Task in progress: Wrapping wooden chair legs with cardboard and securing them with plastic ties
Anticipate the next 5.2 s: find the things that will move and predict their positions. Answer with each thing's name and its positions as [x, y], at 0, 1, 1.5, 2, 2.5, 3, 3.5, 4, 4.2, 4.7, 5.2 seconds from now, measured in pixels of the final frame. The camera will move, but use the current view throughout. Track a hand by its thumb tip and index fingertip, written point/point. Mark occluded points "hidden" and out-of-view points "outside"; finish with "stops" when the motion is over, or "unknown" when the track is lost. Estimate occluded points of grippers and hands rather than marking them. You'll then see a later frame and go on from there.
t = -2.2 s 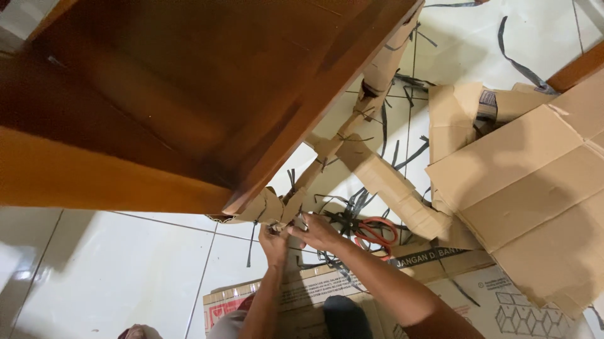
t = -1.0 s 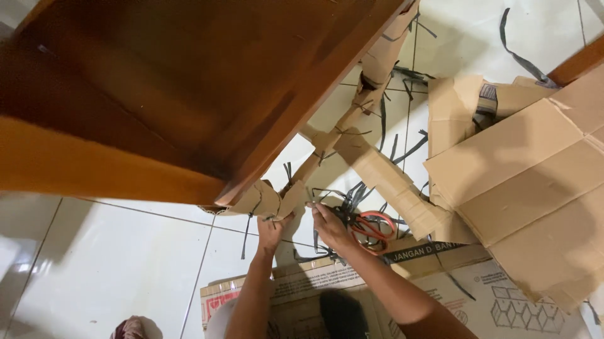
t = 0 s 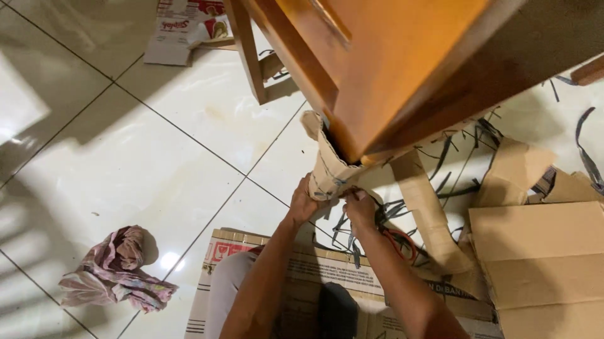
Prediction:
long black plastic tie: [345, 196] [333, 199] [329, 205] [322, 208] [320, 217] [332, 232] [334, 238] [338, 242] [337, 239] stops
left hand: [329, 191]/[320, 176] [310, 171]/[318, 172] [298, 184]/[306, 189] [309, 206]/[315, 203] [317, 208]/[316, 214] stops
right hand: [349, 192]/[346, 193] [336, 197]/[333, 201] [330, 204]/[333, 201] [332, 218]/[330, 211] [322, 231]/[319, 214] [340, 248]/[340, 234] [344, 252]/[341, 267] [382, 259]/[378, 248] [420, 236]/[414, 234] [352, 250]/[342, 235] [394, 237]/[393, 236]

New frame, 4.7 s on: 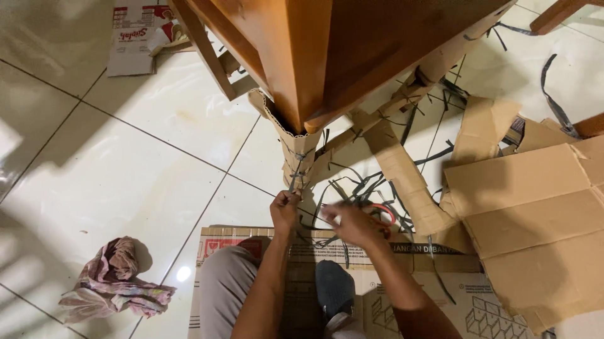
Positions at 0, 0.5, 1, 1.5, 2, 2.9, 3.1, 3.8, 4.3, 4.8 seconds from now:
long black plastic tie: [311, 217] [317, 219] [301, 197] [292, 205] [294, 205] [294, 202] [302, 205] [284, 202] [265, 206] [257, 190]
left hand: [299, 197]/[297, 200] [300, 195]/[298, 198] [297, 195]/[296, 195] [295, 205]/[292, 204] [291, 203]/[289, 210] [295, 193]/[300, 195] [295, 197]/[299, 194] [259, 195]/[268, 208] [283, 194]/[288, 212] [270, 189]/[284, 185]
right hand: [334, 228]/[322, 215] [374, 209]/[373, 209] [310, 197]/[302, 193] [287, 193]/[290, 192] [300, 197]/[298, 198] [298, 196]/[303, 193] [306, 202]/[306, 192] [303, 198]/[302, 199] [304, 197]/[304, 198] [303, 202]/[307, 201]

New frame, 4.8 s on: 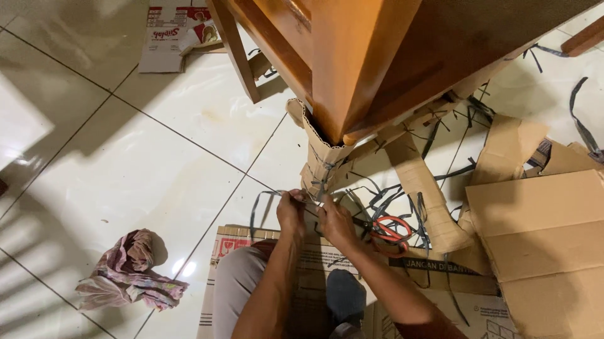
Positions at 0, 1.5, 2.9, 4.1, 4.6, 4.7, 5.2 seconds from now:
long black plastic tie: [274, 193] [280, 157] [273, 161] [277, 216] [276, 192] [272, 189] [273, 187]
left hand: [286, 192]/[300, 189] [294, 159]/[305, 165] [285, 168]/[300, 179] [313, 204]/[304, 203] [308, 192]/[306, 193] [307, 187]/[305, 188] [303, 185]/[300, 189]
right hand: [319, 208]/[322, 208] [317, 211]/[315, 214] [326, 197]/[325, 205] stops

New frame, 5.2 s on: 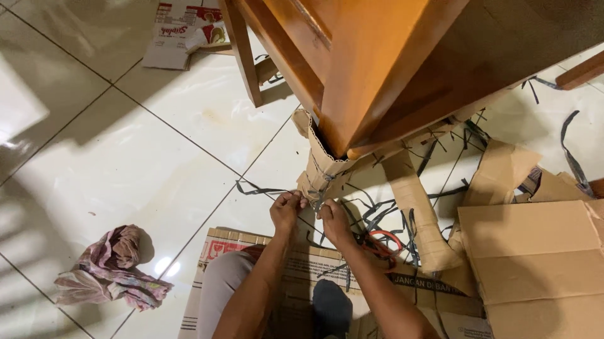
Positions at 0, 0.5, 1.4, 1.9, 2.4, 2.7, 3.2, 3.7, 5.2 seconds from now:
long black plastic tie: [269, 191] [269, 201] [311, 214] [307, 222] [299, 214] [305, 229] [312, 241] stops
left hand: [299, 191]/[296, 195] [302, 198]/[297, 199] [307, 203]/[306, 199] [307, 203]/[306, 200] [308, 204]/[307, 202] [309, 205]/[307, 201] [307, 204]/[305, 200] [305, 200]/[302, 197] [308, 205]/[298, 195]
right hand: [323, 206]/[321, 216] [324, 210]/[332, 204] [320, 218]/[318, 217] [315, 215]/[313, 216] [310, 207]/[314, 205] [307, 208]/[307, 205] [313, 211]/[313, 204] [311, 210]/[310, 208] [310, 211]/[316, 211]

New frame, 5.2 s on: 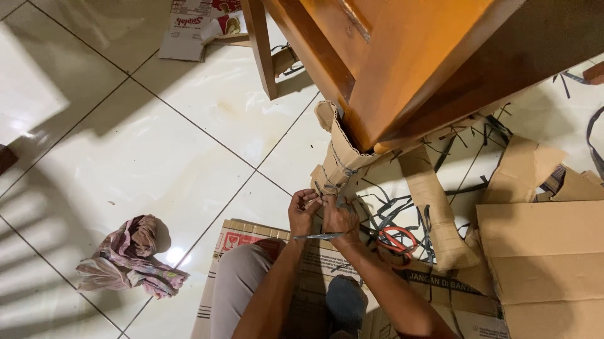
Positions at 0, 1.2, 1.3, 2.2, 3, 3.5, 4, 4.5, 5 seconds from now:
red-handled scissors: [394, 241] [394, 241] [394, 241] [394, 241] [394, 241] [387, 242] [359, 244] [341, 229] [341, 233]
long black plastic tie: [323, 236] [332, 237] [332, 238] [326, 240] [356, 254] [344, 238] [332, 231] [325, 229] [324, 231]
left hand: [320, 200]/[311, 190] [313, 188]/[308, 185] [313, 189]/[308, 184] [313, 186]/[316, 189] [327, 220]/[330, 218] [318, 222]/[319, 221] [315, 213]/[317, 211] [317, 215]/[319, 212] [314, 217]/[317, 216]
right hand: [323, 207]/[329, 208] [336, 212]/[337, 214] [335, 212]/[337, 215] [329, 231]/[327, 227] [394, 245]/[390, 245] [385, 250]/[387, 230] [356, 246]/[361, 241] [338, 234]/[344, 231] [342, 239]/[345, 236]

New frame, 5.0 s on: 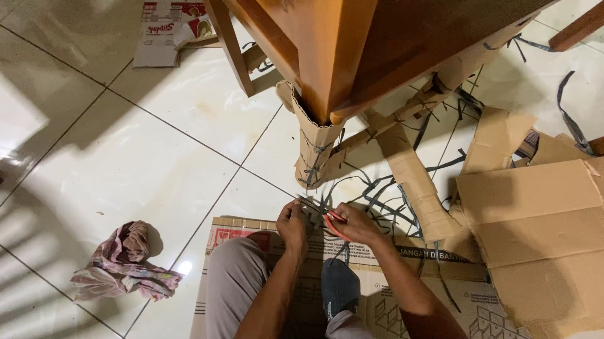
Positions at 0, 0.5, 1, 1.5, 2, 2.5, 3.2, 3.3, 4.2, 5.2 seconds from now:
wooden chair with cardboard-wrapped legs: [349, 58] [349, 58] [349, 58] [349, 58] [349, 58] [349, 58] [358, 15] [360, 10] [367, 33] [373, 18]
red-handled scissors: [327, 216] [365, 213] [376, 223] stops
long black plastic tie: [311, 217] [330, 223] [330, 233] [320, 245] [323, 247] [365, 229] hidden hidden hidden hidden
left hand: [300, 204]/[304, 203] [317, 211]/[318, 210] [335, 237]/[333, 230] [304, 235]/[304, 229] [267, 237]/[269, 234] [290, 236]/[288, 231] [300, 206]/[295, 190] [297, 204]/[292, 188] [295, 189]/[296, 170] [226, 96]/[223, 82]
right hand: [329, 222]/[333, 220] [366, 226]/[371, 210] [328, 251]/[326, 227] [331, 260]/[329, 262] [376, 261]/[371, 260] [450, 224]/[431, 211] [300, 161]/[334, 150] [295, 158]/[329, 150] [331, 179]/[350, 177] [337, 175]/[344, 163]

